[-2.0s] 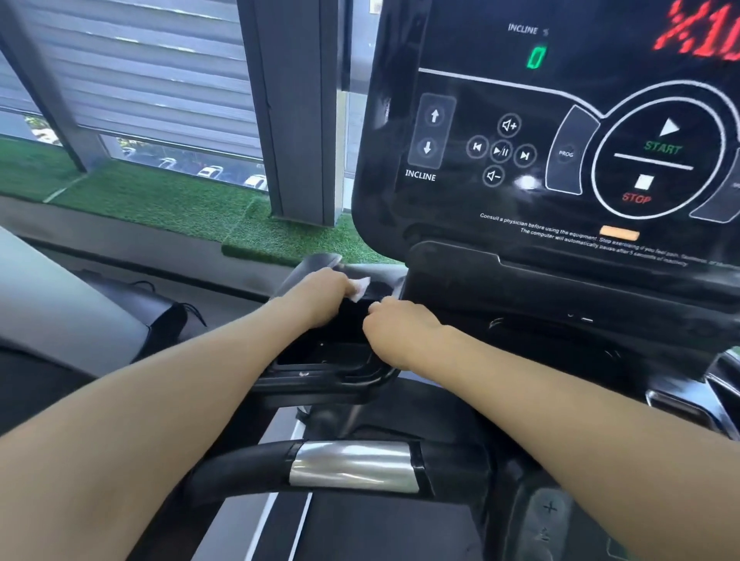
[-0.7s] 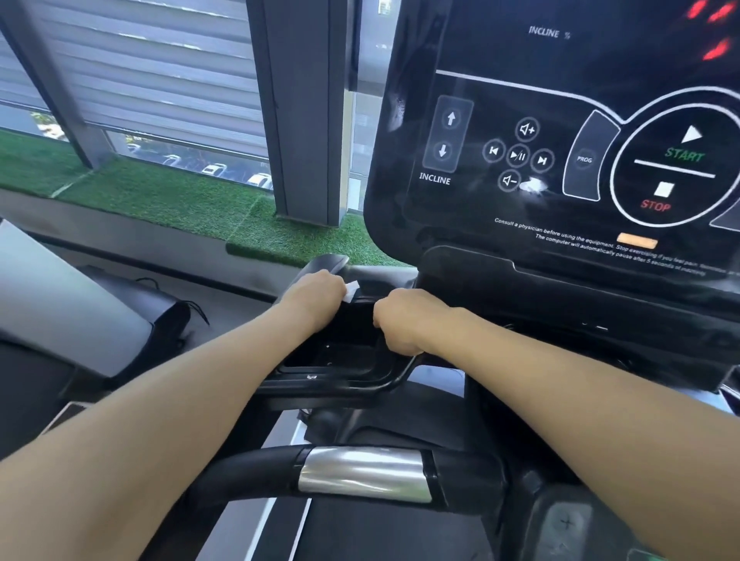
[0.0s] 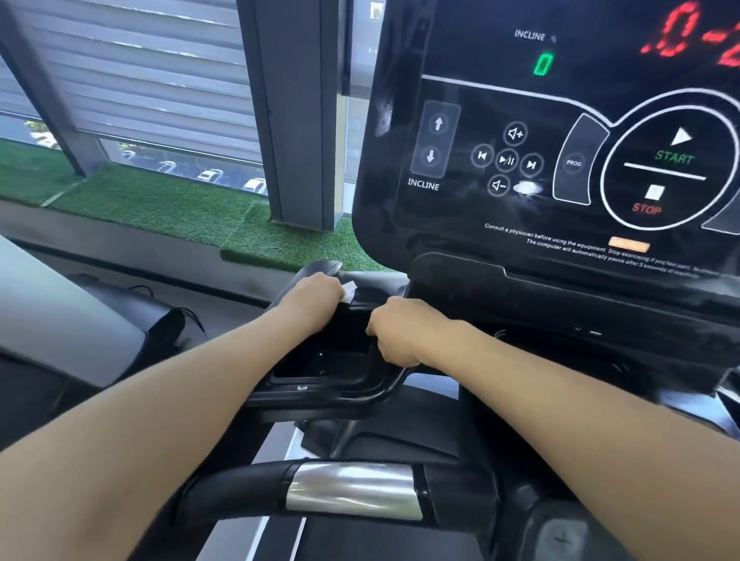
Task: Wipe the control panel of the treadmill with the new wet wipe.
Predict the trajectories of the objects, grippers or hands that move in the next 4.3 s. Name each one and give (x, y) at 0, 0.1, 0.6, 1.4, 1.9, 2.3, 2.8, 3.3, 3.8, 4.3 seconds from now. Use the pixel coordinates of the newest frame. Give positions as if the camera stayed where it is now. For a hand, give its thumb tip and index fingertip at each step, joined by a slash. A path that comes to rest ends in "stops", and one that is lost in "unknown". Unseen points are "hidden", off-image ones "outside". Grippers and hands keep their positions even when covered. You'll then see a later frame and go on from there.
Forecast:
white wet wipe: (348, 291) (354, 289) (388, 310) (369, 391) (329, 398) (287, 397) (306, 394) (296, 395) (277, 392) (272, 391)
left hand: (342, 295)/(335, 294) (342, 296)/(345, 294) (376, 319)/(382, 325) (378, 384)/(351, 408) (326, 394)/(329, 381) (279, 400)/(287, 382) (288, 383)/(307, 378) (275, 382)/(303, 376) (260, 389)/(287, 381) (265, 376)/(281, 374)
right hand: (391, 330)/(375, 334) (388, 331)/(373, 330) (411, 332)/(396, 334) (408, 353)/(386, 353) (387, 361)/(370, 365) (379, 359)/(358, 364) (380, 360)/(356, 365) (382, 363)/(355, 369) (374, 363)/(356, 369) (363, 365)/(337, 369)

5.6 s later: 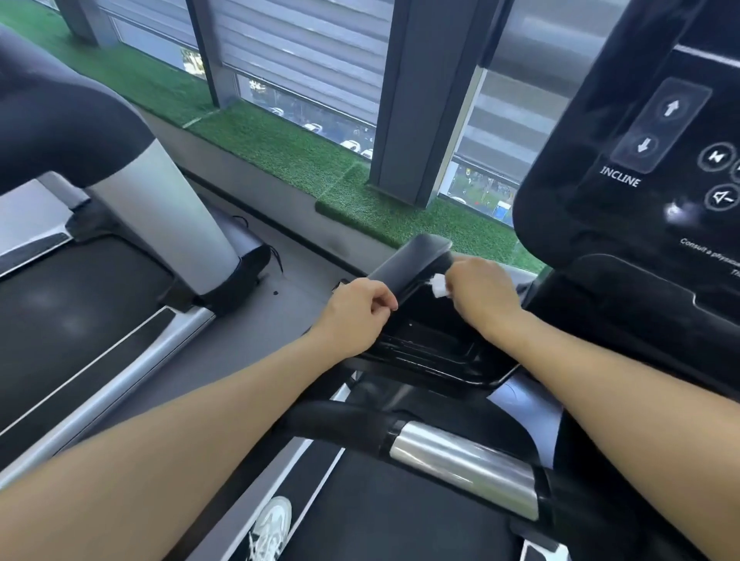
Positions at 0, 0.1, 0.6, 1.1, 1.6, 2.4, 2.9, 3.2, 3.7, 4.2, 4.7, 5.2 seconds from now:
white wet wipe: (439, 286) (430, 281) (372, 318) (363, 343) (433, 371) (570, 391) (552, 395) (486, 360) (469, 391) (520, 382) outside outside
left hand: (381, 305)/(395, 308) (380, 305)/(394, 308) (355, 313)/(371, 315) (343, 331)/(359, 335) (384, 345)/(403, 350) (488, 367)/(496, 342) (463, 375)/(472, 356) (414, 354)/(424, 338) (405, 358)/(413, 346) (445, 359)/(451, 344) outside outside
right hand: (468, 281)/(459, 288) (451, 278)/(441, 285) (384, 310)/(382, 310) (379, 344)/(364, 351) (472, 370)/(438, 377) (591, 387)/(570, 374) (586, 389)/(540, 365) (529, 367)/(492, 350) (497, 381)/(460, 385) (557, 382)/(517, 375) outside outside

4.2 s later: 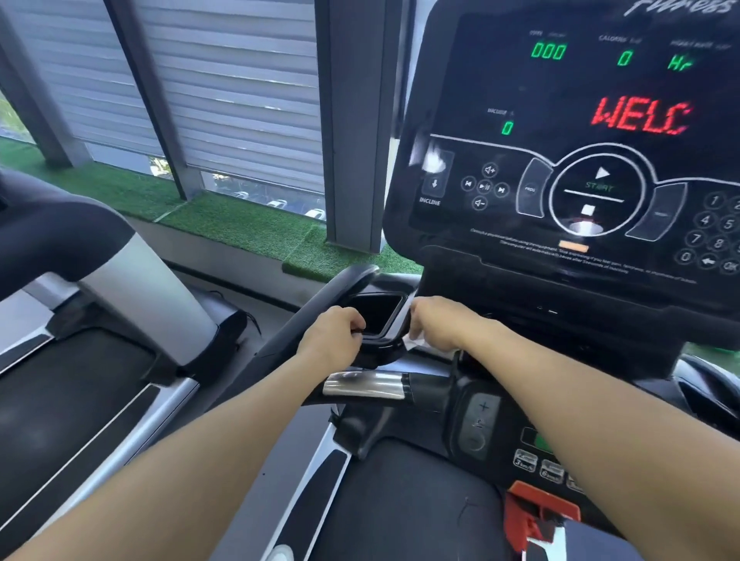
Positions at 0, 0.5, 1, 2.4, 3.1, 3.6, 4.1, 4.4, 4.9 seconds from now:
white wet wipe: (413, 339) (542, 328) (658, 328) (717, 332) (690, 327) (663, 340) (674, 335) (683, 357) (684, 313)
left hand: (357, 331)/(363, 322) (525, 315)/(521, 317) (641, 295)/(611, 295) (689, 280)/(709, 321) (686, 265)/(697, 314) (622, 282)/(628, 290) (739, 258)/(668, 297) (709, 320)/(689, 338) (681, 246)/(707, 290)
right hand: (433, 332)/(411, 335) (558, 328)/(545, 322) (685, 333)/(681, 335) outside (708, 317)/(700, 308) outside/(714, 339) (712, 306)/(704, 319) outside outside/(667, 330)

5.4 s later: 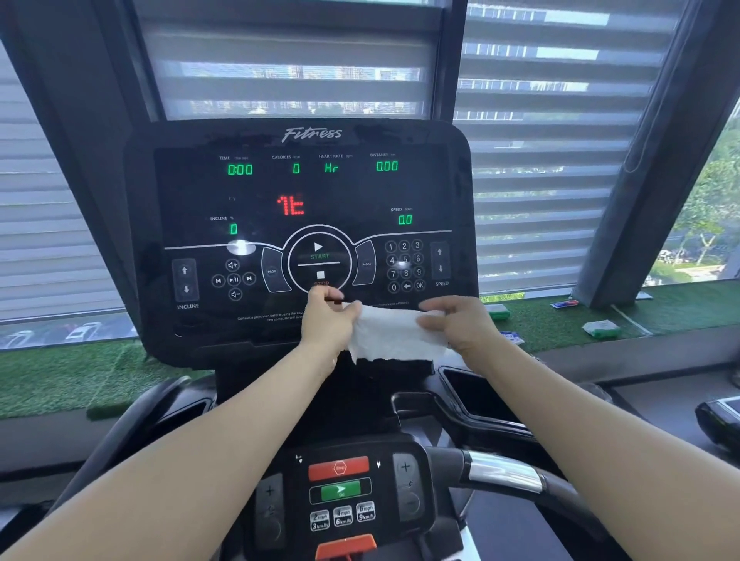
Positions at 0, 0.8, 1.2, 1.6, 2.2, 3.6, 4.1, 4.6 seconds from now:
white wet wipe: (395, 333) (392, 321) (385, 337) (384, 333) (368, 327) (366, 407) (406, 443) (411, 450)
left hand: (357, 299)/(344, 293) (356, 274)/(374, 304) (376, 334)/(373, 309) (371, 321)/(361, 324) (360, 318)/(366, 321) (363, 399)/(365, 393) (327, 443)/(343, 422) (300, 484)/(313, 431)
right hand: (415, 322)/(418, 307) (395, 318)/(390, 319) (405, 335)/(403, 309) (394, 314)/(405, 316) (376, 325)/(374, 336) (369, 406)/(362, 398) (406, 435)/(405, 435) (434, 454)/(434, 463)

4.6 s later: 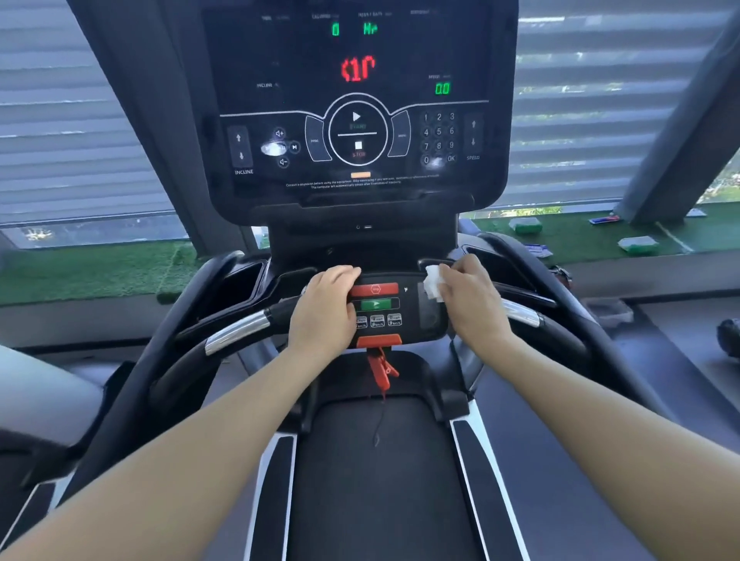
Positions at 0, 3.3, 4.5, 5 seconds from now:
white wet wipe: (434, 282) (408, 313) (442, 305) (443, 317)
right hand: (452, 285)/(452, 291) (420, 334)/(409, 312) (455, 315)/(449, 312) (465, 324)/(456, 328)

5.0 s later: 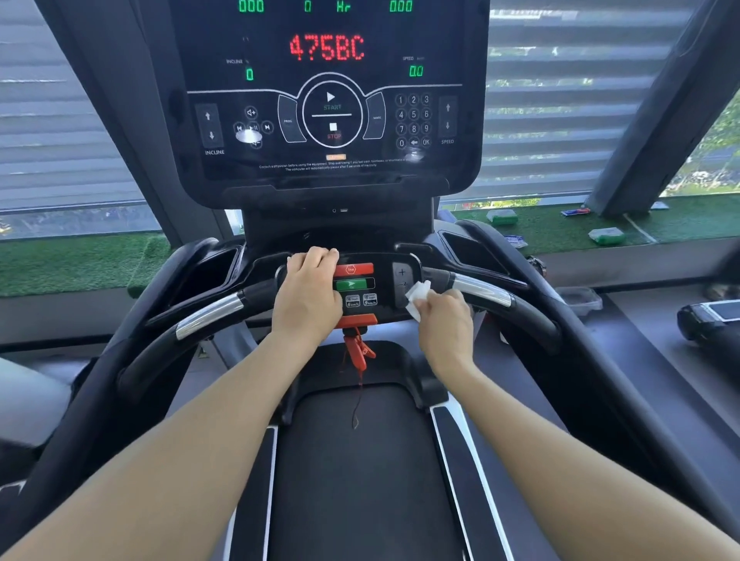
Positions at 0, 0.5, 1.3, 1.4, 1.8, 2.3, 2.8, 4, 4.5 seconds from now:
white wet wipe: (417, 297) (419, 302) (406, 271) (404, 276) (390, 272) (377, 308) (379, 312) (418, 317) (403, 307)
left hand: (324, 284)/(329, 248) (326, 284)/(329, 247) (327, 285)/(330, 247) (325, 286)/(330, 247) (325, 285)/(329, 246) (305, 315)/(278, 263) (308, 315)/(278, 264) stops
right hand: (438, 303)/(430, 308) (439, 309)/(430, 319) (428, 278)/(419, 273) (426, 302)/(416, 289) (410, 293)/(394, 276) (410, 355)/(388, 325) (405, 353)/(387, 325) (422, 314)/(426, 329) (415, 311)/(407, 304)

